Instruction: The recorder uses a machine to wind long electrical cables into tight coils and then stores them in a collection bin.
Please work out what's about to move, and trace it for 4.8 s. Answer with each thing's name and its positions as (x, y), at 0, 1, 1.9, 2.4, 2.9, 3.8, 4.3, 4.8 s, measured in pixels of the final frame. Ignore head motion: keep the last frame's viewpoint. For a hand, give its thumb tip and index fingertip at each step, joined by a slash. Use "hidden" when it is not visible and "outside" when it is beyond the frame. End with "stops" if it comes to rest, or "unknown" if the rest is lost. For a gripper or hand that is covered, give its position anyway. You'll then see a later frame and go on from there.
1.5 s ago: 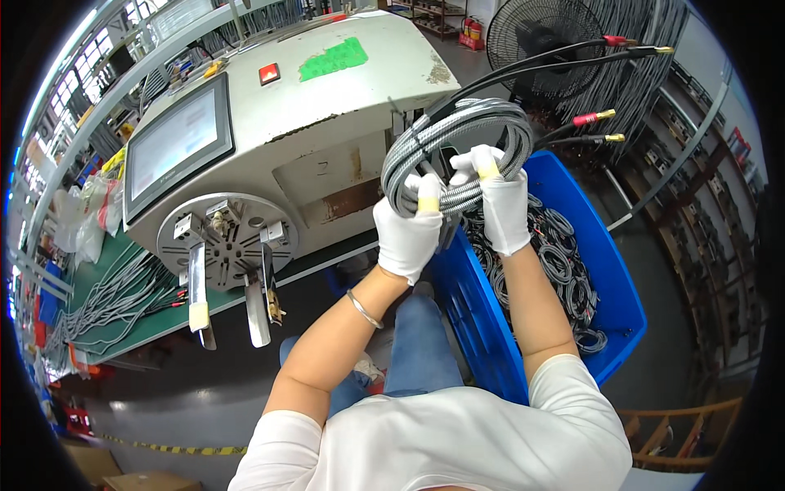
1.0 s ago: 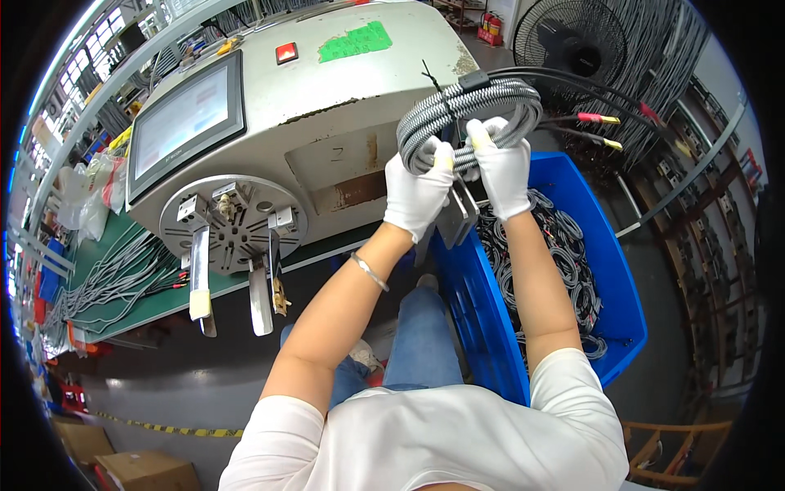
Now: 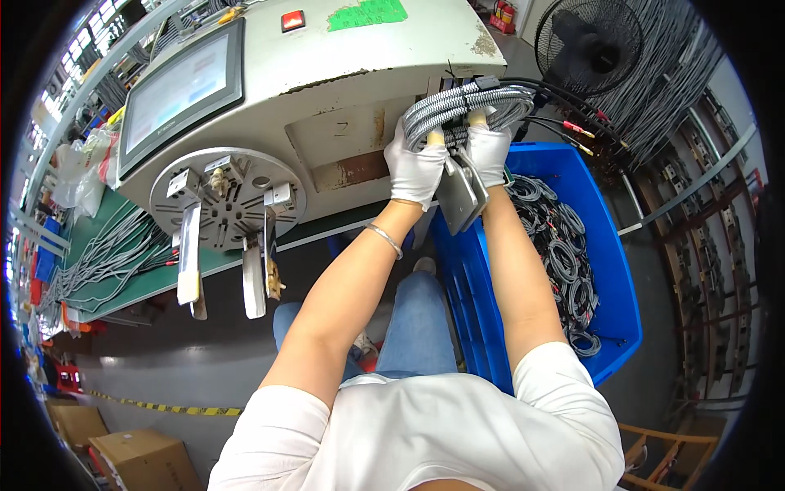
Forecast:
grey braided cable: (466, 108) (399, 301) (414, 301) (479, 318) hidden hidden hidden hidden
left hand: (440, 120)/(434, 115) (392, 321)/(383, 311) (405, 320)/(394, 311) (426, 330)/(423, 304) (316, 318)/(312, 303) (163, 242)/(165, 244) (84, 156)/(82, 149) unknown
right hand: (471, 109)/(471, 122) (406, 312)/(413, 293) (420, 301)/(420, 286) (495, 296)/(499, 295) (544, 195)/(548, 184) (440, 293)/(447, 290) (424, 271)/(429, 271) (386, 272)/(387, 273)

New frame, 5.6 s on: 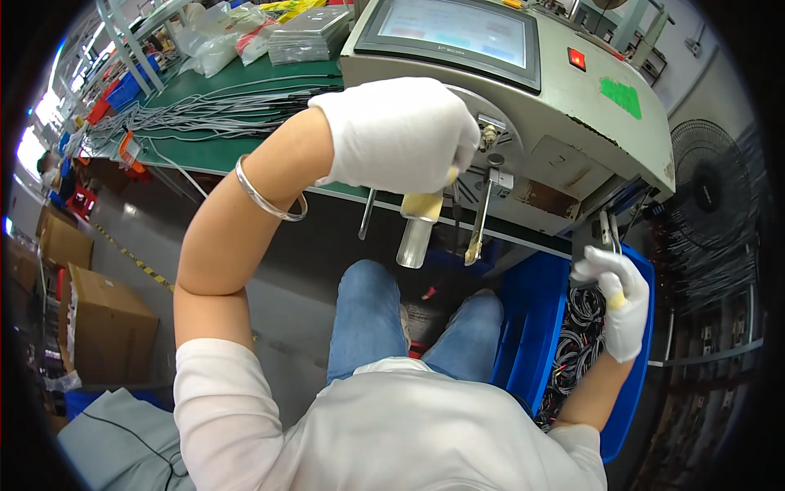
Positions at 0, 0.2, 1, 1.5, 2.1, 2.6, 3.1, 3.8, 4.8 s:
grey braided cable: (456, 203) (466, 124) (455, 129) (361, 170) (407, 166) (435, 177) (432, 196) (432, 192) (472, 328)
left hand: (450, 169)/(456, 169) (461, 139)/(469, 136) (425, 136)/(430, 125) (321, 185)/(324, 180) (292, 200)/(297, 196) (293, 215)/(300, 211) (294, 220)/(301, 217) (358, 223)/(363, 161) (455, 315)/(462, 299)
right hand: (604, 271)/(590, 252) (542, 212)/(544, 193) (498, 160)/(503, 165) (543, 188)/(538, 187) (578, 249)/(569, 250) (576, 247)/(567, 247) (576, 247)/(567, 248) (530, 211)/(528, 201) (484, 343)/(487, 326)

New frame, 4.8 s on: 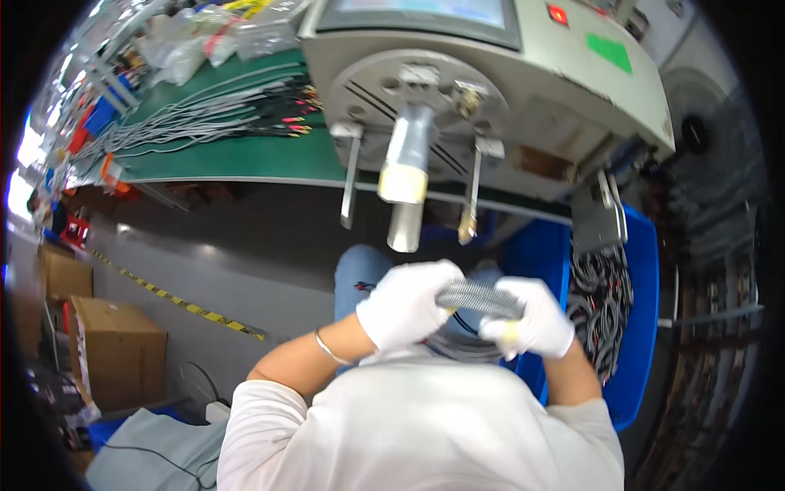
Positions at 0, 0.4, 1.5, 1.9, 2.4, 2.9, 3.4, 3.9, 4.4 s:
grey braided cable: (472, 312) (516, 305) (600, 335) (637, 300) (615, 187) (617, 183) (595, 272) (569, 280) (560, 288)
left hand: (453, 300)/(459, 282) (513, 270)/(514, 258) (611, 309)/(600, 307) (626, 241)/(628, 224) (597, 171)/(598, 157) (603, 174)/(595, 166) (578, 276)/(589, 242) (561, 293)/(565, 255) (548, 301)/(544, 289)
right hand: (486, 327)/(488, 308) (513, 327)/(522, 321) (604, 269)/(612, 258) (651, 225)/(645, 213) (590, 171)/(598, 158) (595, 175)/(603, 164) (610, 256)/(609, 241) (574, 291)/(572, 266) (565, 291)/(567, 277)

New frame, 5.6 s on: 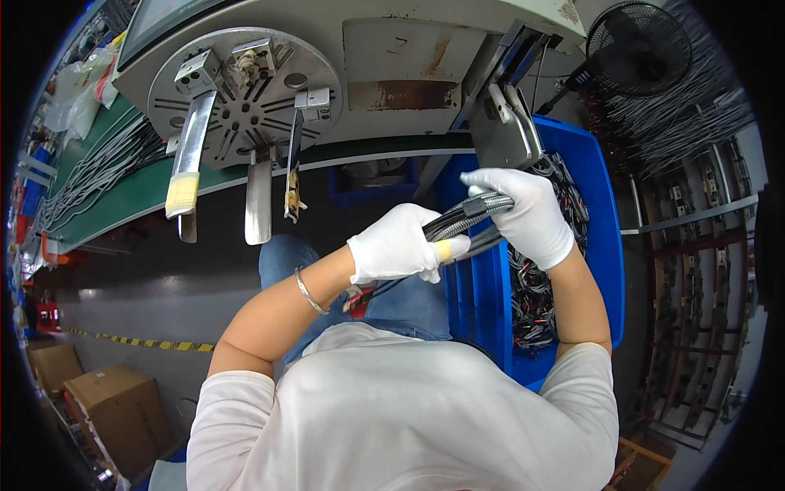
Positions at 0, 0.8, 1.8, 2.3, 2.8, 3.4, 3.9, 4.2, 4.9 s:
grey braided cable: (467, 218) (568, 193) (541, 113) (533, 62) (526, 65) (540, 246) (457, 252) (451, 281) hidden
left hand: (473, 247)/(451, 258) (560, 222)/(559, 158) (533, 120)/(533, 134) (497, 65)/(489, 75) (494, 67)/(489, 71) (528, 295)/(509, 279) (440, 257)/(434, 245) (424, 287)/(431, 273) (277, 241)/(275, 231)
right hand: (476, 201)/(473, 179) (569, 172)/(561, 140) (576, 108)/(570, 119) (537, 63)/(528, 78) (532, 63)/(522, 75) (456, 272)/(440, 276) (462, 257)/(469, 243) (456, 309)/(456, 307) (554, 204)/(561, 189)

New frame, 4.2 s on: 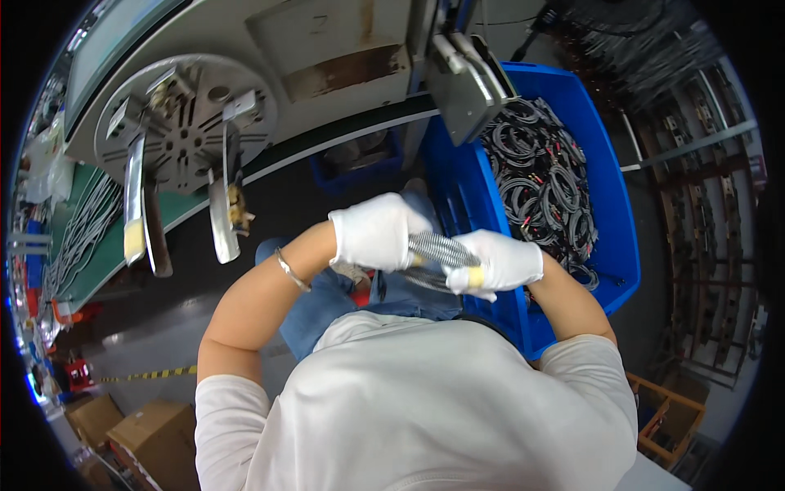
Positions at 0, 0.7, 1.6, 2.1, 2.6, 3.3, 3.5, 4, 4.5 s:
grey braided cable: hidden hidden (111, 204) hidden hidden (91, 130) (103, 120) (166, 132) (181, 182)
left hand: (413, 267)/(418, 250) (266, 247)/(262, 238) (109, 218)/(109, 216) unknown
right hand: (448, 286)/(449, 283) (542, 153)/(547, 136) (500, 208)/(503, 196) (503, 209)/(503, 198) (518, 192)/(514, 173) (406, 169)/(387, 149) (282, 124)/(273, 108) (240, 95)/(249, 89) (299, 78)/(294, 75)

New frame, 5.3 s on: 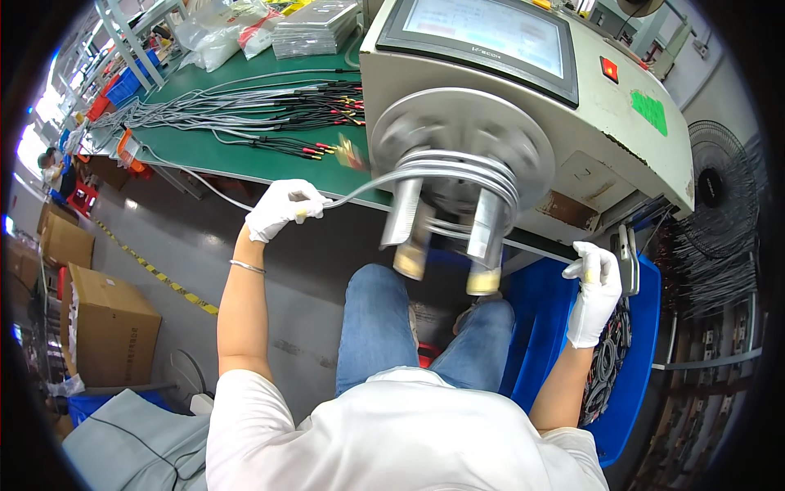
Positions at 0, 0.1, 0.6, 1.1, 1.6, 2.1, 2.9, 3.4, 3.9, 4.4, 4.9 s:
grey braided cable: (435, 178) (447, 184) (453, 192) (449, 206) (451, 204) (448, 209) (452, 334) (491, 347) (557, 352) (611, 391) (634, 304)
left hand: (316, 206)/(316, 206) (318, 208)/(317, 208) (319, 220)/(319, 218) (340, 210)/(344, 205) (403, 257)/(401, 141) (427, 267)/(409, 155) (442, 332)/(437, 318) (492, 330)/(474, 333) (559, 317)/(547, 317) (589, 355)/(588, 359) (629, 271)/(629, 255)
right hand: (591, 250)/(582, 247) (590, 250)/(580, 247) (593, 253)/(581, 250) (590, 244)/(577, 241) (524, 208)/(545, 166) (475, 223)/(533, 153) (461, 350)/(465, 341) (500, 341)/(508, 338) (602, 311)/(585, 286) (617, 313)/(615, 317) (643, 255)/(636, 255)

